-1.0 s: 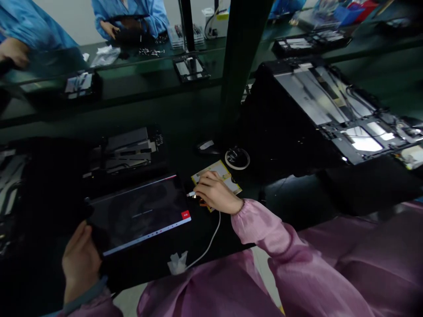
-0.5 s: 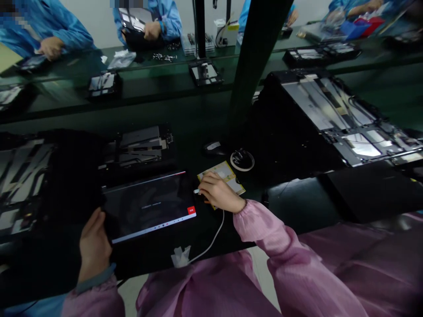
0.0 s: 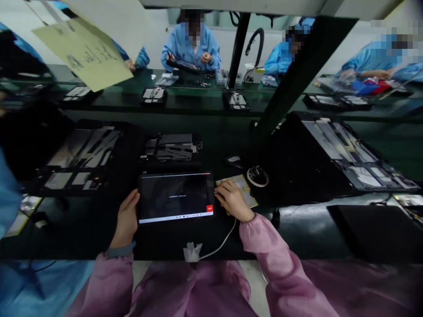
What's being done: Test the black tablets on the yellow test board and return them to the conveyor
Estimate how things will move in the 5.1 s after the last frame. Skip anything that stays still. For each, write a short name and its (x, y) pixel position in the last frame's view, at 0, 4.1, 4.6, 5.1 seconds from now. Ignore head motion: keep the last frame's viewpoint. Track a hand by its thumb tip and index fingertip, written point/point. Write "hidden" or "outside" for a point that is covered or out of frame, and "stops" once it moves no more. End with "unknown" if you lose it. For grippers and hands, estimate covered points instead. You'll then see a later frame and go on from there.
black tablet: (176, 196) hidden (167, 202) (178, 195)
white USB cable: (228, 236) (233, 241) (232, 243) (225, 252)

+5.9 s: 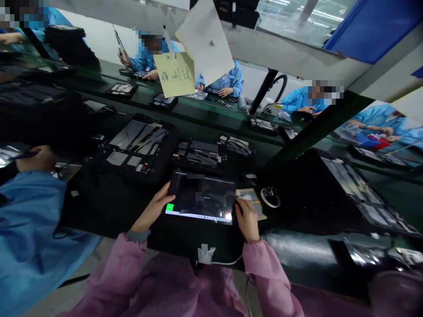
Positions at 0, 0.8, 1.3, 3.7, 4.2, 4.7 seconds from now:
black tablet: (202, 197) (201, 197) (199, 200) (189, 206) (195, 205) (201, 205)
white USB cable: (237, 260) (238, 257) (249, 246) stops
right hand: (238, 204)/(234, 198) (237, 203)/(233, 199) (260, 207)/(261, 201) (239, 208)/(236, 198) unknown

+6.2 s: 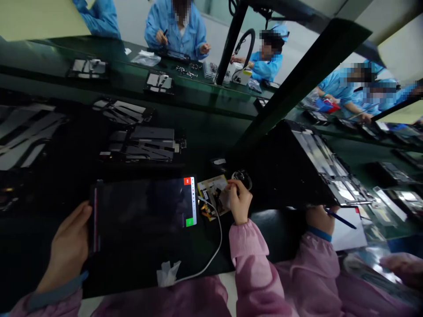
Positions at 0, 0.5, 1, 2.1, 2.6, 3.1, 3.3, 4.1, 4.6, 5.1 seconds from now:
black tablet: (144, 211) (144, 213) (143, 214) (146, 206) (146, 206) (146, 206) (146, 206) (136, 220) (134, 227) (154, 232)
right hand: (234, 184)/(227, 182) (217, 191)/(213, 184) (223, 201)/(217, 197) (220, 236)/(214, 238) (215, 203)/(211, 201) (207, 201)/(207, 195) (212, 196)/(206, 191) (200, 205)/(199, 191) (196, 230)/(186, 217) (213, 215)/(213, 202)

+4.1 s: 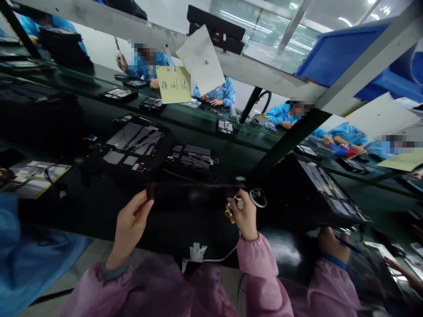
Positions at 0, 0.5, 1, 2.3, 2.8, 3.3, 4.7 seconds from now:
black tablet: (193, 197) (181, 209) (201, 208) (193, 136) stops
black tablet: (192, 159) (192, 159) (192, 159) (195, 156) (196, 155) (188, 210) (199, 208)
left hand: (153, 201)/(151, 189) (146, 228)/(150, 210) (168, 234)/(167, 212) (186, 171)/(185, 159) (185, 170)/(185, 160) (182, 232)/(187, 225) (184, 189)/(192, 183)
right hand: (231, 199)/(230, 190) (220, 225)/(214, 214) (237, 212)/(236, 206) (219, 159)/(214, 158) (222, 155)/(217, 157) (228, 208)/(223, 208) (247, 206)/(240, 206)

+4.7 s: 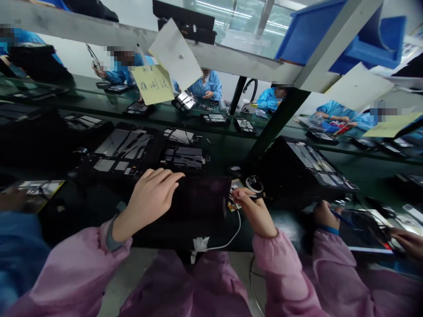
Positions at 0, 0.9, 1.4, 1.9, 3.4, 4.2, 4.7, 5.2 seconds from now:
black tablet: (195, 199) (197, 210) (190, 216) (190, 216) (184, 210) (183, 208) (177, 207) (177, 207)
orange flex ribbon cable: hidden hidden hidden hidden (279, 181) (261, 209) (247, 232) (226, 214)
left hand: (177, 183)/(184, 176) (195, 208)/(198, 191) (196, 207)/(197, 191) (209, 210)/(213, 201) (227, 215)/(228, 214) (218, 211)/(221, 206) (238, 206)/(243, 207) (214, 200)/(212, 203)
right hand: (240, 190)/(235, 192) (265, 185)/(262, 182) (287, 40)/(283, 56) unknown

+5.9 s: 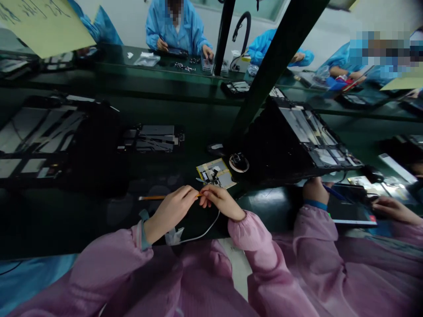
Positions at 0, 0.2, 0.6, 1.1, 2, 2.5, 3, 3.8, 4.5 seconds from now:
orange flex ribbon cable: (169, 196) (170, 195) (171, 192) (173, 189) (195, 186) (206, 184) (204, 186) hidden hidden
left hand: (194, 199)/(198, 198) (195, 199)/(199, 199) (193, 187)/(198, 185) (202, 187)/(203, 189) (203, 185)/(204, 187) (200, 189)/(204, 187) (198, 191)/(201, 191) stops
right hand: (203, 191)/(201, 196) (205, 188)/(205, 192) (206, 181)/(204, 178) (218, 184)/(216, 180) (209, 184)/(207, 185) (214, 182)/(210, 182) (213, 189)/(207, 185) stops

